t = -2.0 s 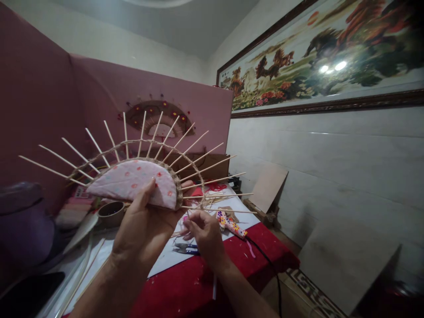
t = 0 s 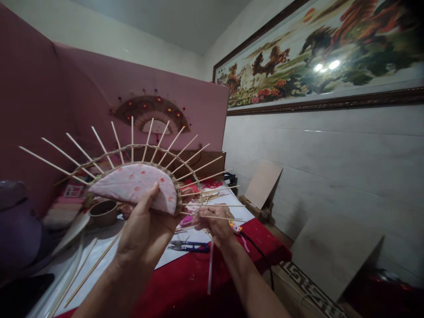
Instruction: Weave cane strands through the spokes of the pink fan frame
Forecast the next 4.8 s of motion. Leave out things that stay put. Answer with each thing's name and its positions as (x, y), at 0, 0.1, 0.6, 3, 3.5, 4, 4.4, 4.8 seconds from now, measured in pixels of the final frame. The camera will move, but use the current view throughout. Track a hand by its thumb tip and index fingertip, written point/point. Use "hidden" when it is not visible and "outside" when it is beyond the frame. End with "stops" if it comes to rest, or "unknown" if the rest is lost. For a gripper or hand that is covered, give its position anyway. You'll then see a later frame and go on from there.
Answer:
pink fan frame with bamboo spokes: (137, 178) (132, 174) (126, 156) (164, 194) stops
long tan cane strand: (197, 211) (193, 212) (184, 205) (181, 210) (180, 211) (179, 218) (177, 213) (178, 214)
left hand: (164, 186)/(165, 179) (159, 182)/(164, 175) (151, 162)/(157, 157) (162, 192)/(165, 191) (177, 213)/(176, 210) (179, 210)/(180, 210) (182, 211)/(177, 214) (182, 210)/(176, 214)
right hand: (197, 212)/(197, 215) (199, 216)/(196, 218) (191, 216)/(193, 215) (189, 212)/(185, 213) (188, 213)/(185, 215) (184, 217)/(182, 220) (181, 213)/(175, 214) (183, 214)/(178, 215)

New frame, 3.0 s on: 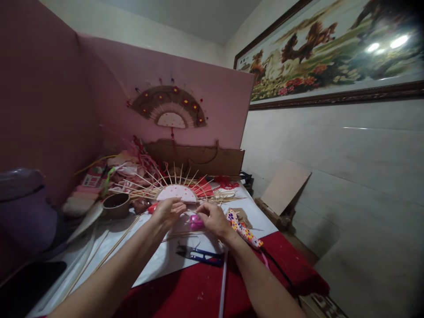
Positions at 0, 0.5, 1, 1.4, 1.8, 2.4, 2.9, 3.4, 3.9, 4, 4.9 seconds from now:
long tan cane strand: (191, 210) (190, 211) (189, 219) (187, 213) (188, 215) (190, 211) (191, 215) (191, 219) stops
left hand: (173, 189)/(176, 188) (187, 214)/(185, 210) (189, 210)/(190, 209) (192, 212)/(186, 214) (191, 212)/(186, 214) (188, 209)/(188, 212) (188, 214)/(192, 214) (188, 216)/(193, 218) (190, 215)/(191, 218) (190, 216)/(192, 218) (183, 212)/(184, 214)
right hand: (200, 214)/(196, 215) (199, 215)/(195, 216) (194, 219)/(192, 222) (191, 213)/(185, 214) (193, 215)/(187, 216) (198, 212)/(191, 213) (198, 214)/(191, 215) (197, 215)/(191, 216) (192, 219)/(192, 214) (194, 217)/(192, 214) (202, 212)/(200, 208)

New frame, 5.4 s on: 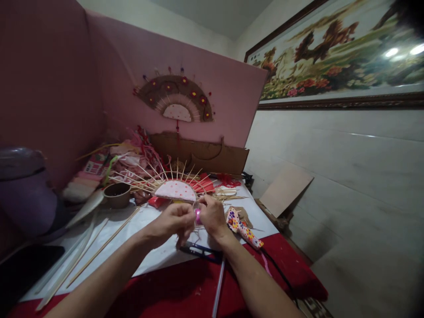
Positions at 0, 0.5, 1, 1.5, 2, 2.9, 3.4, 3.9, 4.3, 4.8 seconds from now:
long tan cane strand: (196, 207) (192, 211) (189, 211) (190, 209) (190, 210) (182, 207) (194, 205) (191, 206) stops
left hand: (199, 216)/(191, 225) (207, 283)/(214, 285) (189, 207)/(191, 206) (188, 209)/(187, 211) (187, 208)/(188, 214) (169, 199)/(170, 202) (201, 279)/(200, 275) unknown
right hand: (201, 204)/(197, 205) (201, 204)/(193, 203) (195, 206)/(190, 209) (196, 208)/(190, 212) (197, 209)/(191, 213) (198, 211)/(192, 215) (198, 203)/(195, 208) (195, 204)/(193, 209) (197, 206)/(193, 205) (198, 208)/(193, 209)

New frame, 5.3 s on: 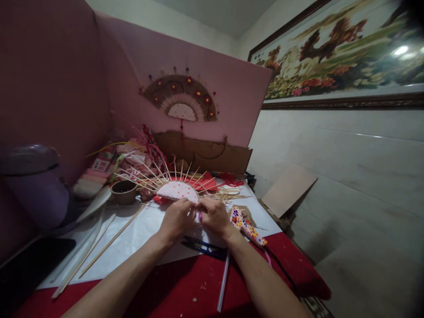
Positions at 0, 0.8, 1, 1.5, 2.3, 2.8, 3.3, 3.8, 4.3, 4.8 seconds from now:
long tan cane strand: (196, 207) (195, 207) (197, 206) (192, 205) (193, 207) (194, 206) (190, 207) (190, 209) (192, 206) (187, 208)
left hand: (193, 209)/(197, 213) (187, 236)/(191, 235) (189, 213)/(192, 212) (192, 207)/(187, 217) (191, 207)/(193, 213) (190, 207)/(194, 211) (165, 186)/(165, 190) (208, 263)/(216, 264) (193, 204)/(190, 210) unknown
right hand: (201, 209)/(196, 211) (203, 204)/(199, 205) (203, 203)/(199, 205) (206, 202)/(198, 191) (198, 211)/(193, 211) (197, 208)/(195, 212) (200, 206)/(199, 211) (195, 206)/(193, 209) (194, 208)/(193, 214) (195, 209)/(194, 214)

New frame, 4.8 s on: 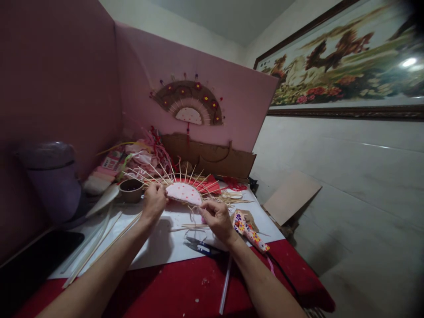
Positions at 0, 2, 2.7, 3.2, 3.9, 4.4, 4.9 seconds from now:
pink fan frame with bamboo spokes: (183, 189) (181, 189) (176, 175) (186, 169) (169, 168) (171, 169) (181, 171)
long tan cane strand: (191, 208) (191, 219) (192, 209) (197, 211) (214, 198) (230, 209) (233, 217)
right hand: (199, 210)/(198, 215) (196, 207)/(200, 219) (198, 202)/(202, 219) (210, 195)/(199, 194) (216, 195)/(219, 218) (241, 206)/(242, 207) (237, 213)/(233, 218)

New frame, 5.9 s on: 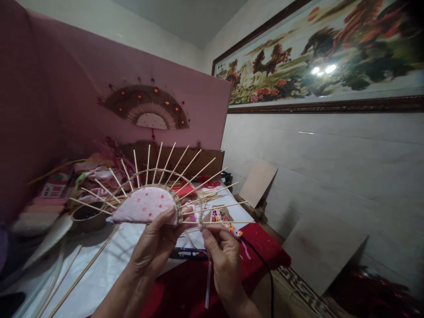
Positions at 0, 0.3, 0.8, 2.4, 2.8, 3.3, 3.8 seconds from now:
pink fan frame with bamboo spokes: (145, 199) (150, 199) (147, 200) (118, 186) (115, 188) (106, 188) (108, 189)
long tan cane strand: (200, 229) (202, 228) (202, 231) (182, 254) (170, 265) (166, 270) (166, 271)
second tan cane strand: hidden hidden hidden hidden hidden (179, 196) (194, 261)
left hand: (176, 211)/(175, 201) (175, 213)/(178, 205) (172, 214)/(169, 207) (134, 207)/(130, 194) (134, 205)/(130, 192) (129, 203)/(125, 192) (131, 202)/(126, 191)
right hand: (204, 229)/(201, 233) (205, 227)/(203, 230) (223, 223)/(222, 225) (223, 315)/(210, 302) (187, 207)/(188, 212) (183, 207)/(186, 214) (209, 205)/(214, 210)

